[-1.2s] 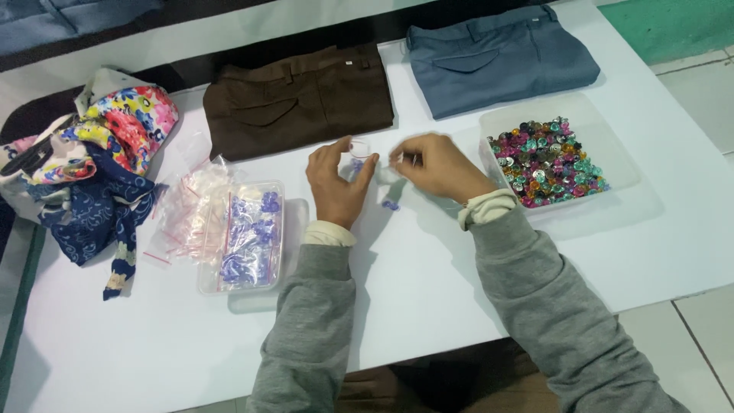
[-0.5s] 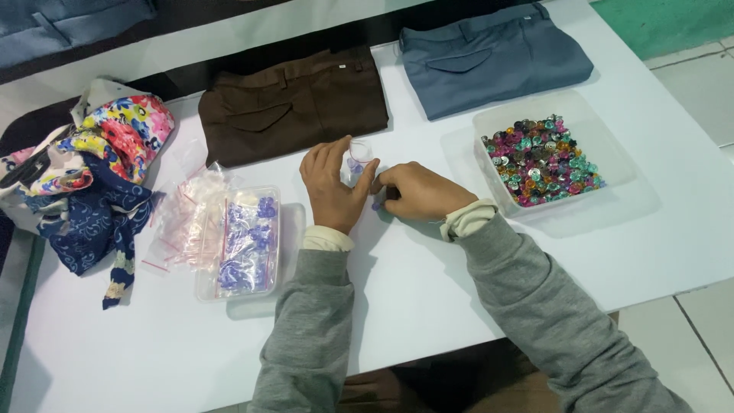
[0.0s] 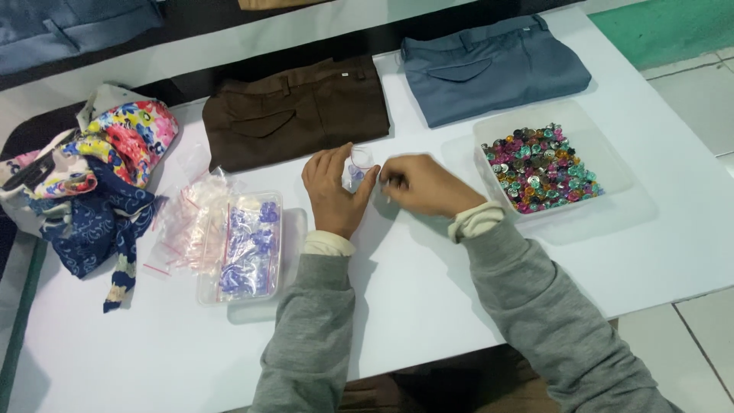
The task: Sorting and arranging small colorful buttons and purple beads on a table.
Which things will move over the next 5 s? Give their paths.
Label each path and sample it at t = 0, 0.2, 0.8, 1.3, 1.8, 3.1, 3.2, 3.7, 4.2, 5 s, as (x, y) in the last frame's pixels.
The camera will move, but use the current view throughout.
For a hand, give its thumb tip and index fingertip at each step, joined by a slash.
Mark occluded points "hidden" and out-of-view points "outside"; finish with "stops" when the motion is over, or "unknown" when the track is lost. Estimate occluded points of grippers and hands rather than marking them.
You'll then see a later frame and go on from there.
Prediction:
small clear zip bag of purple beads: (358, 170) (369, 172) (368, 182) (390, 199) (385, 191) (369, 184) (370, 184) (378, 173) (377, 178) (377, 186)
loose purple beads: (385, 168) (388, 150) hidden hidden hidden hidden hidden hidden hidden hidden
left hand: (377, 168)/(351, 147) (388, 177)/(364, 151) (380, 184)/(369, 156) (380, 188)/(377, 184) (374, 187)/(369, 189) (384, 188)/(367, 161) (381, 188)/(368, 166) (383, 177)/(387, 151) (380, 174)/(379, 161) (363, 181)/(357, 190)
right hand: (389, 189)/(380, 182) (388, 162)/(385, 150) (376, 185)/(378, 178) (386, 177)/(388, 182) (386, 181)/(386, 173) (384, 166)/(384, 174) (388, 164)/(389, 172) (392, 168)/(386, 166) (388, 172)/(388, 175) (393, 180)/(394, 165)

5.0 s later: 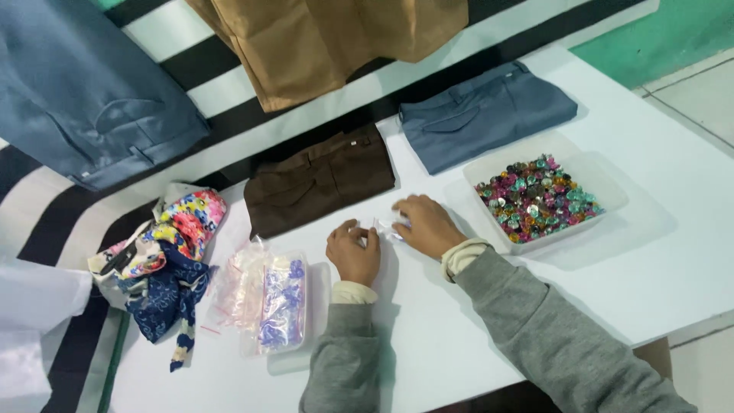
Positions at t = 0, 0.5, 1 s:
left hand: (374, 230)/(371, 239) (375, 234)/(369, 238) (380, 232)/(384, 227)
right hand: (397, 226)/(397, 213) (387, 221)/(387, 215) (385, 228)/(365, 196)

